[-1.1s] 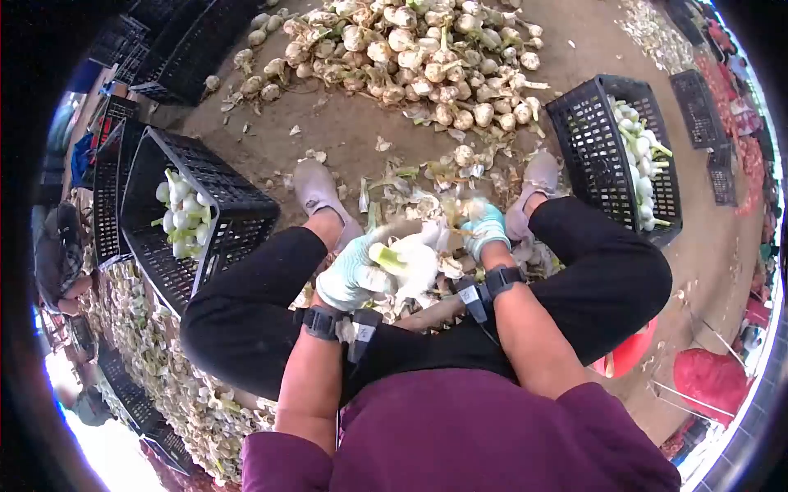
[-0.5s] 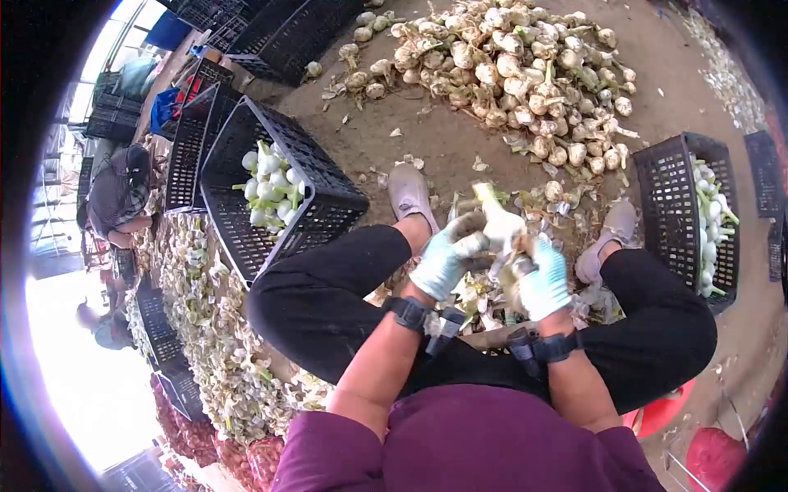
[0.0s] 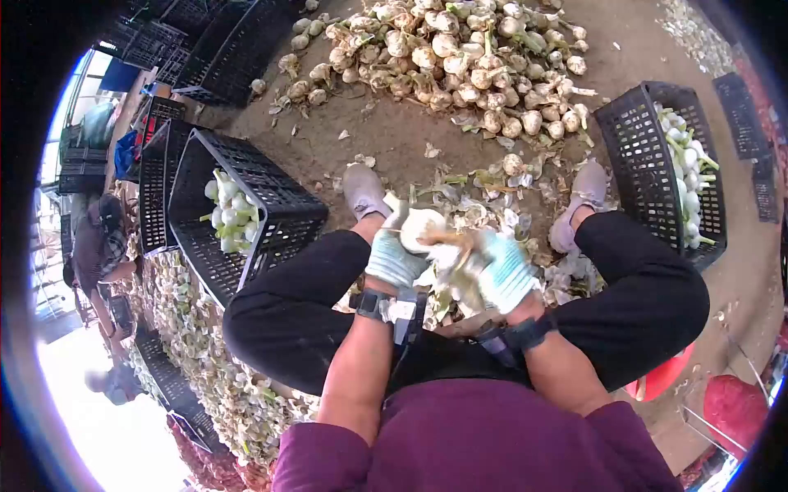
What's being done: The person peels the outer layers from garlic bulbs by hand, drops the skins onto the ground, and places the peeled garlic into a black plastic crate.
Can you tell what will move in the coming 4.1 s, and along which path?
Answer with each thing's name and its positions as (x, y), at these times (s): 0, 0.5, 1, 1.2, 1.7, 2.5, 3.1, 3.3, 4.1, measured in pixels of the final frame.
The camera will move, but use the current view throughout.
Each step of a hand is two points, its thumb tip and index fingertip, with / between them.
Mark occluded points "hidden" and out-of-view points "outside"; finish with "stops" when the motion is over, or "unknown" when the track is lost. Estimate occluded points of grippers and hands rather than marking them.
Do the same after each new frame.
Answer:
white garlic bulb with green stem: (421, 229) (415, 230) (216, 191) hidden hidden hidden hidden hidden hidden
garlic bulb with dirty tan skin: (513, 164) (513, 164) (513, 164) (513, 164) (507, 167) (455, 236) (453, 245) (450, 232) (455, 231)
left hand: (396, 202)/(424, 208) (389, 207)/(408, 208) (219, 209)/(263, 154) (455, 147)/(445, 132) (515, 181)/(514, 171) (467, 255)/(456, 212) (459, 268)/(458, 219) (427, 231)/(457, 206) (436, 224)/(455, 216)
right hand: (473, 259)/(467, 246) (440, 254)/(445, 222) (455, 249)/(451, 233) (469, 241)/(466, 235) (509, 215)/(511, 214) (478, 237)/(469, 220) (472, 245)/(471, 231) (485, 232)/(477, 221) (492, 232)/(483, 226)

